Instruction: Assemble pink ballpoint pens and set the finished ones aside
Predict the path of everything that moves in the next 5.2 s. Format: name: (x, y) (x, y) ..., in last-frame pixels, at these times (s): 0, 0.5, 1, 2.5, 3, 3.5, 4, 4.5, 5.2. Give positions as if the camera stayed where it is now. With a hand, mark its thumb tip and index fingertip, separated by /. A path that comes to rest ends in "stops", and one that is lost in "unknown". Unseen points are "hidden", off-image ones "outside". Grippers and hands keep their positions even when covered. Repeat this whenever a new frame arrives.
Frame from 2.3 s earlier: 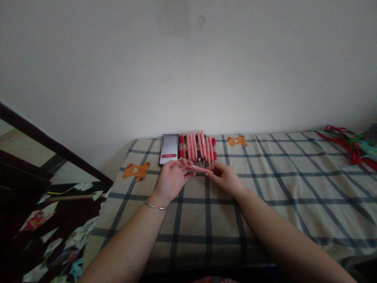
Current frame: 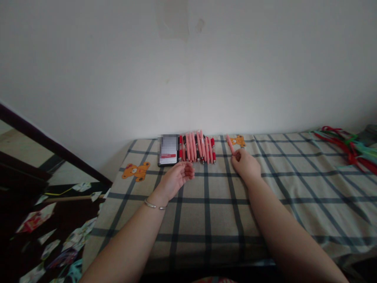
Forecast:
red and clear pen barrel: (213, 144) (213, 144) (213, 144) (216, 150) (222, 157) (228, 182) (196, 176) (193, 174) (197, 174)
red pen grip with tip: (214, 156) (214, 156) (214, 159) (222, 162) (235, 154) (230, 165) (211, 170) (207, 174) (203, 175)
left hand: (186, 166)/(191, 165) (186, 166)/(191, 165) (188, 168)/(190, 166) (188, 168)/(190, 167) (188, 168)/(190, 167) (188, 168)/(190, 167) (190, 169)/(193, 169) (195, 176)/(198, 172) (197, 176)/(200, 174)
right hand: (233, 157)/(234, 157) (226, 158)/(224, 155) (216, 166)/(210, 156) (223, 165)/(222, 156) (240, 152)/(240, 152) (230, 154)/(227, 158) (213, 163)/(216, 167) (209, 173)/(211, 174) (203, 178)/(204, 179)

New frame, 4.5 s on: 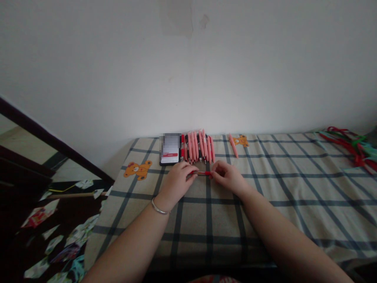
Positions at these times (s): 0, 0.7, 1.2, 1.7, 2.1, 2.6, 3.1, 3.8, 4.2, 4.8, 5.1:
left hand: (196, 175)/(200, 171) (199, 176)/(201, 173) (198, 178)/(197, 178) (194, 174)/(195, 171) (195, 175)/(195, 175) (196, 174)/(194, 178) (193, 172)/(194, 171) (194, 173)/(198, 172) stops
right hand: (211, 173)/(213, 174) (205, 178)/(206, 179) (207, 177)/(207, 178) (209, 172)/(206, 171) (210, 173)/(206, 171) (210, 175)/(207, 172) (209, 171)/(208, 175) (210, 176)/(208, 174) (210, 172)/(209, 177) (210, 176)/(208, 174) (210, 177)/(208, 173)

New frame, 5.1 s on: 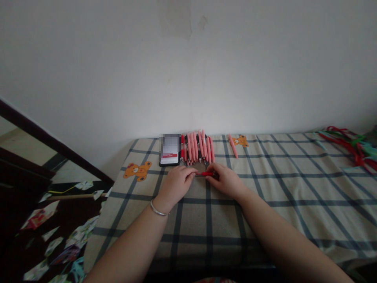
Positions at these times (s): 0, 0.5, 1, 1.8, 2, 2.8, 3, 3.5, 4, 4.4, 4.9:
red pen grip with tip: (207, 174) (206, 173) (208, 174) (208, 174) (208, 174) (208, 174) (208, 174) (208, 174) (209, 173) (212, 170) (214, 169)
left hand: (194, 174)/(198, 173) (194, 174)/(198, 173) (194, 174)/(198, 173) (194, 174)/(198, 173) (194, 174)/(198, 173) (194, 174)/(198, 173) (194, 174)/(198, 173) (194, 174)/(198, 173) (194, 174)/(197, 173) (192, 173)/(196, 172) (201, 178)/(195, 185)

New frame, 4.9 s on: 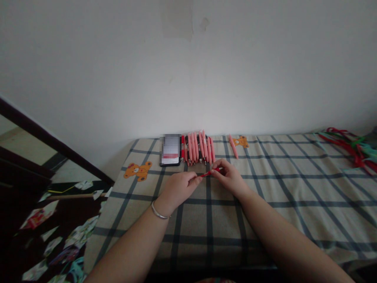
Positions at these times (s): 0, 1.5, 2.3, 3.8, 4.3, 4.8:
red and clear pen barrel: (197, 178) (194, 177) (191, 171) (194, 176) stops
red pen grip with tip: (215, 170) (224, 167) (212, 170) (209, 174) stops
thin red ink refill: (205, 175) (201, 175) (196, 168) (203, 174) (202, 171) (202, 171)
left hand: (201, 178)/(195, 185) (198, 177)/(190, 187) (194, 171)/(189, 181) (198, 177)/(191, 185) stops
right hand: (211, 171)/(213, 169) (224, 162)/(225, 164) (211, 175)/(211, 172) (213, 171)/(212, 170) (216, 168)/(215, 169) (214, 173)/(212, 172)

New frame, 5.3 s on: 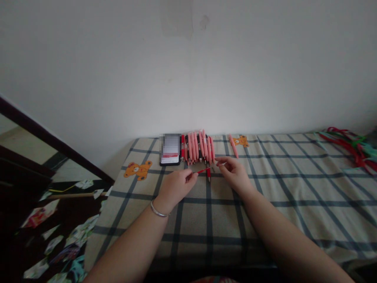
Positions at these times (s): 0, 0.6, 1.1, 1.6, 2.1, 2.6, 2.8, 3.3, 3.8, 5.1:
red and clear pen barrel: (193, 175) (195, 176) (197, 176) (195, 181) (193, 179) (190, 168) (186, 164) (193, 168) (191, 170) (185, 172)
red pen grip with tip: (209, 174) (209, 174) (209, 174) (209, 174) (209, 174) (209, 174) (209, 174) (209, 174) (206, 174) (200, 171)
thin red ink refill: (201, 171) (206, 172) (211, 168) (218, 168) (217, 164) (218, 166) (218, 167) (218, 167) hidden hidden
left hand: (197, 174)/(190, 183) (200, 176)/(192, 186) (200, 177)/(192, 188) (201, 180)/(192, 190) (200, 178)/(192, 187) (199, 175)/(195, 182) (190, 174)/(193, 174) (193, 172)/(198, 168) (189, 171)/(192, 168) (183, 175)/(184, 174)
right hand: (218, 165)/(214, 161) (211, 171)/(212, 170) (218, 163)/(219, 164) (225, 156)/(225, 161) (216, 161)/(217, 161) (219, 164)/(219, 161) (222, 163)/(221, 161) (217, 168)/(212, 166) (209, 176)/(203, 175) (206, 179)/(197, 174)

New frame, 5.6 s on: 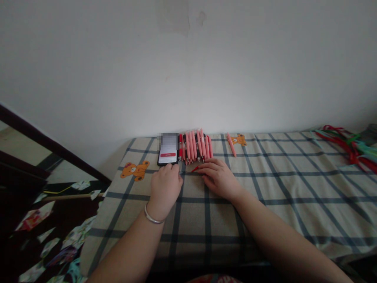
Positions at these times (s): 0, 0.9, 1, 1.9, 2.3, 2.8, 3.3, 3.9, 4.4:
red and clear pen barrel: (181, 171) hidden hidden hidden (190, 173) (192, 173) stops
red pen grip with tip: (197, 170) (197, 169) (197, 169) (198, 179) (200, 175) (203, 171) (202, 172) (201, 174) (200, 175)
left hand: (177, 175)/(177, 175) (188, 176)/(187, 170) (188, 176)/(188, 171) (187, 175)/(190, 174) (190, 174)/(190, 174) (194, 175)/(195, 173) (193, 174)/(194, 174) (195, 177)/(196, 175) (196, 178)/(195, 176)

